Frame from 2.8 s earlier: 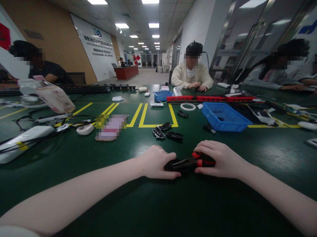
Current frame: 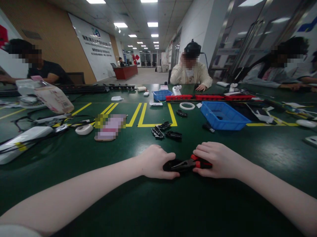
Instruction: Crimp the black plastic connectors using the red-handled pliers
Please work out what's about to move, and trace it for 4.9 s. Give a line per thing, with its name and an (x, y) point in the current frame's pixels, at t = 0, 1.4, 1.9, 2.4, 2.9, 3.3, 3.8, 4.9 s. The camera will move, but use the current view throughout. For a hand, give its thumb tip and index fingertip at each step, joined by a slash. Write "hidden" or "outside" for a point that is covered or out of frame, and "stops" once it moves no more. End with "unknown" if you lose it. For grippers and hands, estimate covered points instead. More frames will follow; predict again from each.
red-handled pliers: (195, 163) (200, 159) (198, 159) (198, 156) (206, 146) (204, 148) (205, 152) (194, 166)
black plastic connector: (172, 166) (175, 170) (175, 170) (175, 170) (175, 175) (166, 169) stops
right hand: (195, 169)/(196, 160) (196, 160)/(195, 152) (195, 154)/(191, 150) (192, 152)/(193, 150) (200, 152)/(201, 142) (206, 154)/(203, 138) (205, 159)/(205, 147) (197, 174)/(193, 157)

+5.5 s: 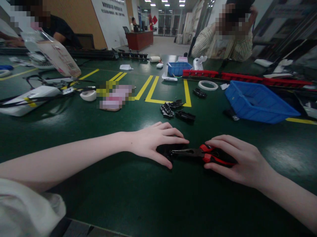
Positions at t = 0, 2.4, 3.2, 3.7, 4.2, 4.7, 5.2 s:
red-handled pliers: (205, 153) (207, 150) (208, 149) (211, 149) (209, 148) (211, 149) (212, 149)
black plastic connector: (168, 151) hidden (174, 146) stops
right hand: (207, 164)/(207, 145) (208, 158)/(207, 142) (211, 158)/(210, 142) (212, 156)/(211, 139) (210, 156)/(210, 141) (212, 156)/(211, 142) (215, 157)/(213, 140)

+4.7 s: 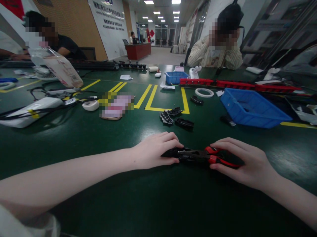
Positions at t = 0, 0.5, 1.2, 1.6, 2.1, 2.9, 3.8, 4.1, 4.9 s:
left hand: (176, 162)/(182, 149) (176, 162)/(182, 148) (177, 161)/(182, 147) (177, 162)/(182, 148) (177, 163)/(182, 148) (177, 164)/(182, 150) (177, 162)/(182, 149) (178, 166)/(182, 149) (179, 169)/(183, 148)

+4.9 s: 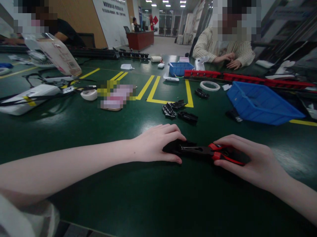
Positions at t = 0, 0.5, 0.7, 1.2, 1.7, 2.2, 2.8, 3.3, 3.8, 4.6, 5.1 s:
left hand: (180, 163)/(186, 142) (176, 155)/(182, 144) (176, 157)/(183, 144) (176, 163)/(182, 147) (176, 164)/(182, 147) (177, 164)/(182, 147) (177, 166)/(181, 147) (177, 165)/(181, 146) (177, 162)/(183, 145) stops

